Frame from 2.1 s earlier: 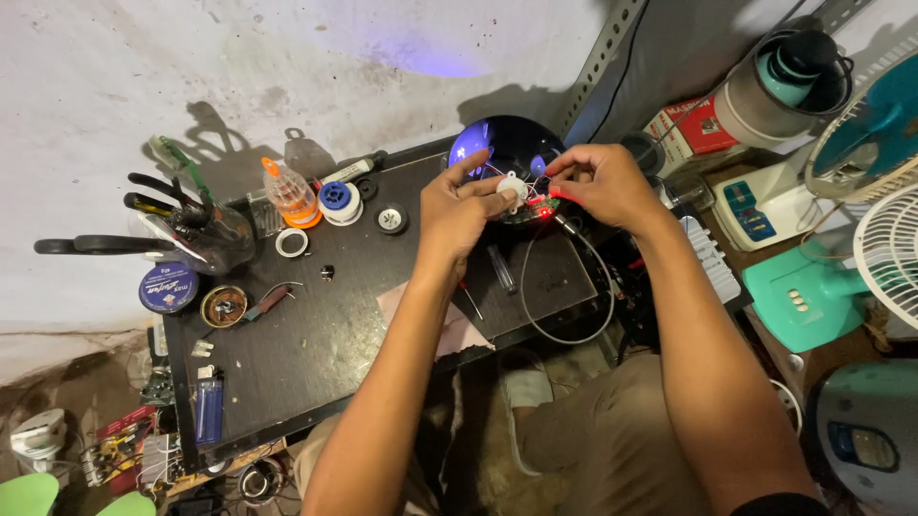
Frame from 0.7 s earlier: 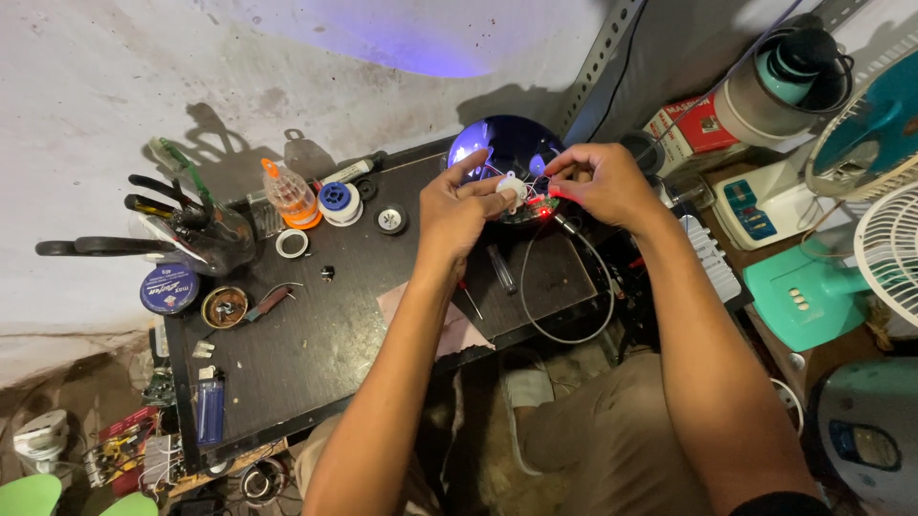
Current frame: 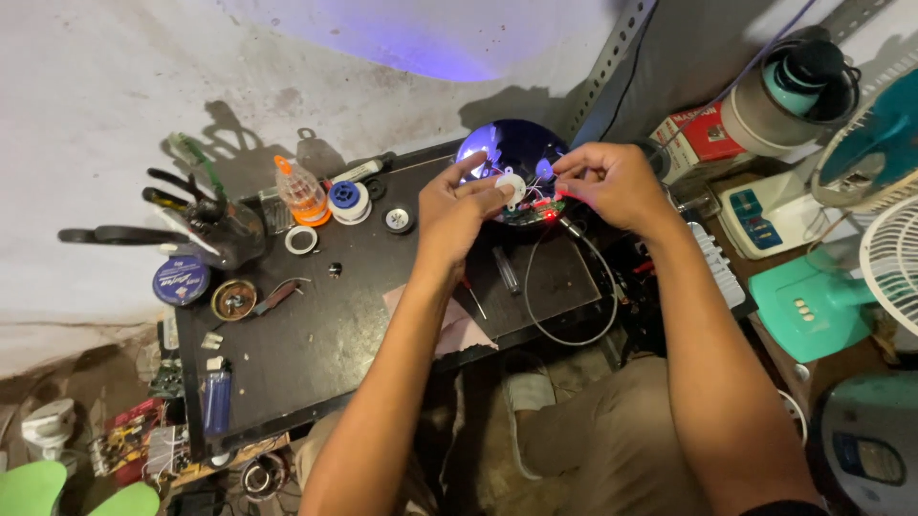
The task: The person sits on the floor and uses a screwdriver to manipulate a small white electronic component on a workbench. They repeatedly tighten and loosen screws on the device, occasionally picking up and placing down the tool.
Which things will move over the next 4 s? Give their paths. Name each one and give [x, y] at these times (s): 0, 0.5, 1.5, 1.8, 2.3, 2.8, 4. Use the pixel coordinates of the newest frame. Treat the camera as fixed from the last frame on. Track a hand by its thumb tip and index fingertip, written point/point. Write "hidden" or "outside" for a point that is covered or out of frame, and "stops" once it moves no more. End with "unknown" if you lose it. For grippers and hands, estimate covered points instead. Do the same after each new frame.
small white round component with wire: [511, 188] [420, 224] [393, 307] [411, 297] stops
thin red and silver screwdriver: [468, 285] [468, 285] [450, 275] [424, 219] [415, 210] [423, 253] [455, 273]
left hand: [511, 190]/[485, 157] [415, 234]/[387, 194] [384, 320]/[361, 282] [401, 307]/[378, 269] [403, 297]/[383, 264] [398, 301]/[383, 269] [402, 294]/[398, 276]
right hand: [561, 189]/[556, 167] [487, 263]/[473, 244] [453, 281]/[459, 269] [437, 227]/[424, 211] [404, 225]/[406, 217] [410, 271]/[411, 273] [458, 276]/[456, 260]

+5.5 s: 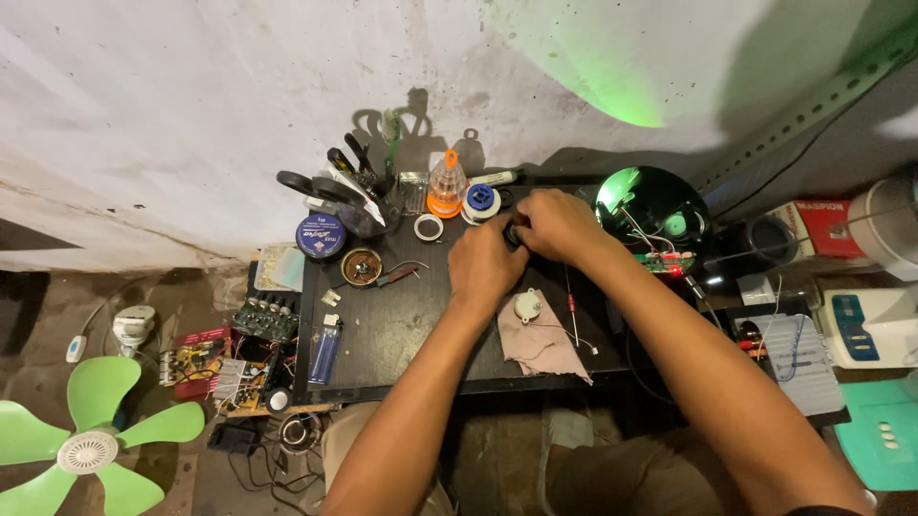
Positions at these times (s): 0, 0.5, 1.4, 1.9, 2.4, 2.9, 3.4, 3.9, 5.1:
thin red and silver screwdriver: [571, 302] [571, 302] [571, 302] [571, 302] [571, 302] [571, 302] [571, 302] [571, 302] [577, 259]
small black round cap with white inside: [512, 234] [510, 231] [511, 232] [510, 231] [512, 233] [510, 221] [519, 232] [530, 245] [530, 245]
left hand: [519, 241]/[508, 221] [516, 245]/[507, 223] [516, 243]/[507, 225] [514, 243]/[507, 224] [518, 244]/[509, 230] [518, 236]/[512, 215] [529, 240]/[531, 233] [543, 275]/[547, 268] [514, 309]/[520, 303]
right hand: [520, 228]/[530, 230] [520, 232]/[522, 233] [527, 227]/[528, 232] [522, 230]/[527, 231] [514, 229]/[522, 224] [524, 217]/[524, 220] [540, 231]/[537, 229] [547, 264]/[544, 262] [583, 266]/[575, 249]

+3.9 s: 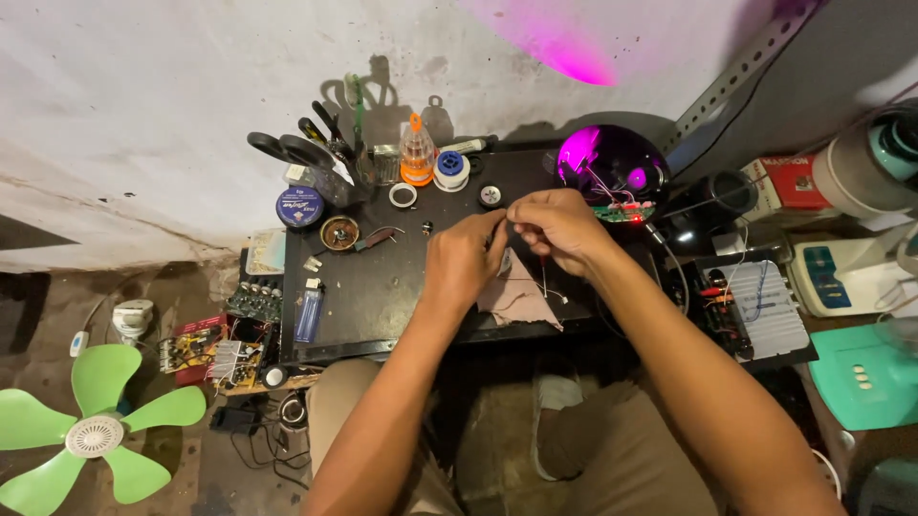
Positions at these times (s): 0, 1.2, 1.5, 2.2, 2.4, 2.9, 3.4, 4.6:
thin red and silver screwdriver: [544, 272] [542, 213] [542, 206] [537, 208] [537, 209] [534, 215] [535, 213] [547, 226]
left hand: [504, 222]/[507, 216] [477, 254]/[483, 248] [485, 253]/[490, 249] [484, 252]/[489, 248] [483, 251]/[488, 248] [482, 251]/[485, 248] [482, 255]/[487, 245] [510, 274]/[495, 246]
right hand: [510, 216]/[509, 215] [542, 214]/[534, 199] [544, 209]/[539, 196] [536, 213]/[531, 201] [536, 212]/[531, 201] [522, 220]/[523, 208] [526, 217]/[528, 207] [541, 229]/[542, 216]

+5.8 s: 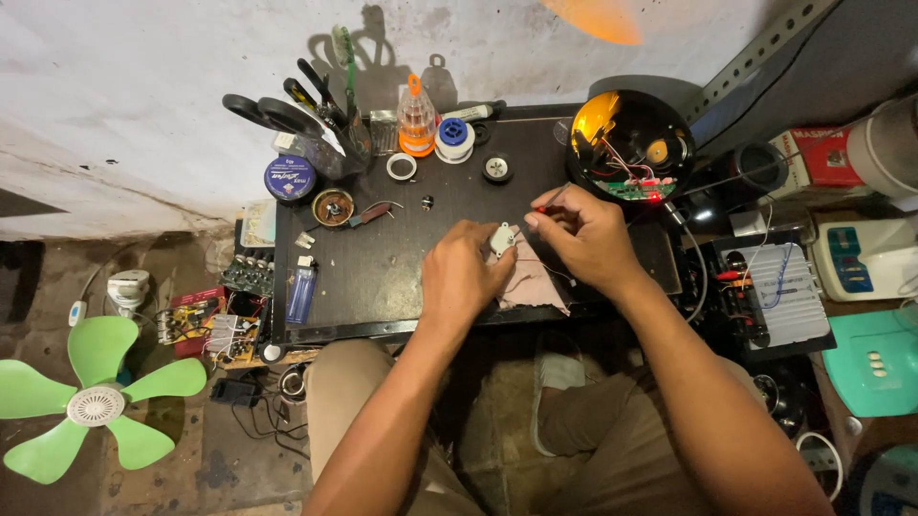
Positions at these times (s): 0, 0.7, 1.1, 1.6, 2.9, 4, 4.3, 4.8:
thin red and silver screwdriver: [542, 209] [536, 215] [534, 216] [539, 220] [551, 175] [557, 156] [561, 150] [527, 161]
left hand: [515, 252]/[494, 229] [514, 254]/[493, 229] [513, 254]/[492, 230] [515, 253]/[494, 230] [506, 252]/[489, 221] [481, 158]/[487, 164] [487, 162]/[489, 163] [489, 163]/[487, 164]
right hand: [531, 215]/[535, 202] [520, 223]/[531, 209] [519, 228]/[520, 214] [514, 224]/[528, 218] [539, 182]/[539, 171] [548, 158]/[543, 147] [552, 157]/[545, 143] [521, 166]/[516, 144]

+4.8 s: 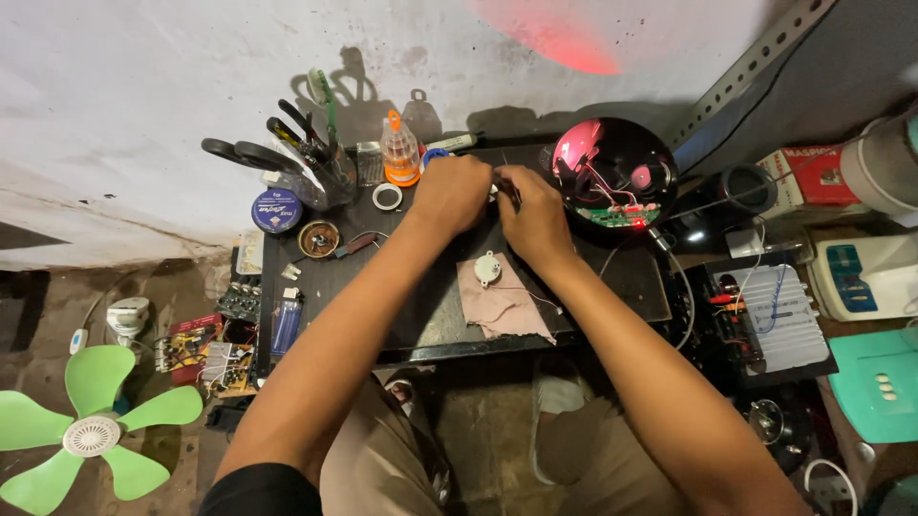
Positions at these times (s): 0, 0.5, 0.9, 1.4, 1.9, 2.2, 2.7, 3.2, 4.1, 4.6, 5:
thin red and silver screwdriver: [509, 189] [512, 178] [512, 176] hidden hidden hidden hidden hidden hidden hidden [513, 170]
left hand: [473, 191]/[472, 192] [481, 181]/[482, 189] [474, 183]/[477, 187] [471, 189]/[473, 192] [466, 201]/[470, 200] [470, 200]/[467, 202] [482, 205]/[470, 203] [482, 208]/[476, 205] [476, 209]/[478, 200] [478, 211]/[476, 203] [458, 187]/[460, 190]

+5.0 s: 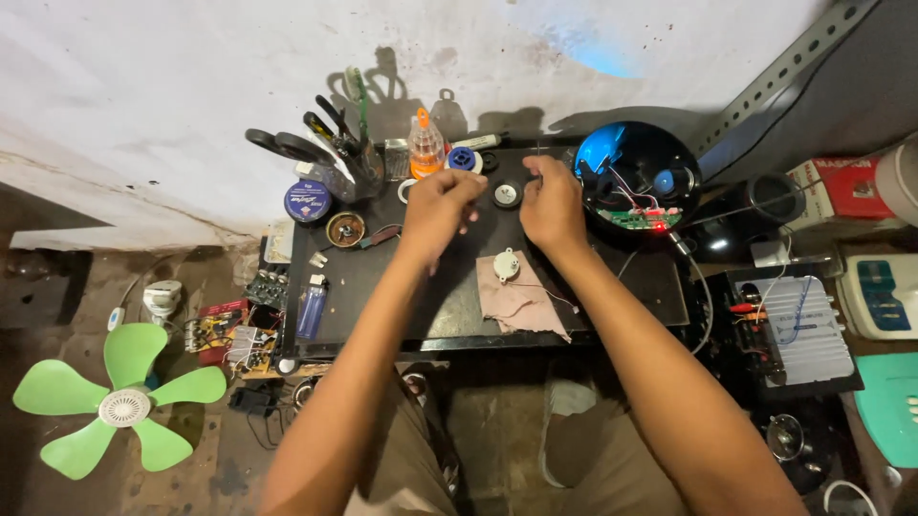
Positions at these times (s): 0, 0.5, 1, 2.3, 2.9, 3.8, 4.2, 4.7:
thin red and silver screwdriver: [536, 171] [544, 217] [489, 241] [488, 229] [492, 227] [552, 225] [528, 241] [518, 241]
left hand: [482, 183]/[484, 187] [464, 202]/[474, 204] [458, 194]/[469, 195] [456, 188]/[468, 188] [459, 188]/[471, 186] [514, 290]/[494, 247] [517, 281]/[493, 252] [513, 276]/[492, 254]
right hand: [534, 185]/[528, 162] [535, 219]/[521, 201] [488, 243]/[475, 227] [490, 233]/[476, 213] [492, 232]/[482, 214] [561, 217]/[551, 216] [528, 232]/[521, 235] [510, 234]/[520, 260]

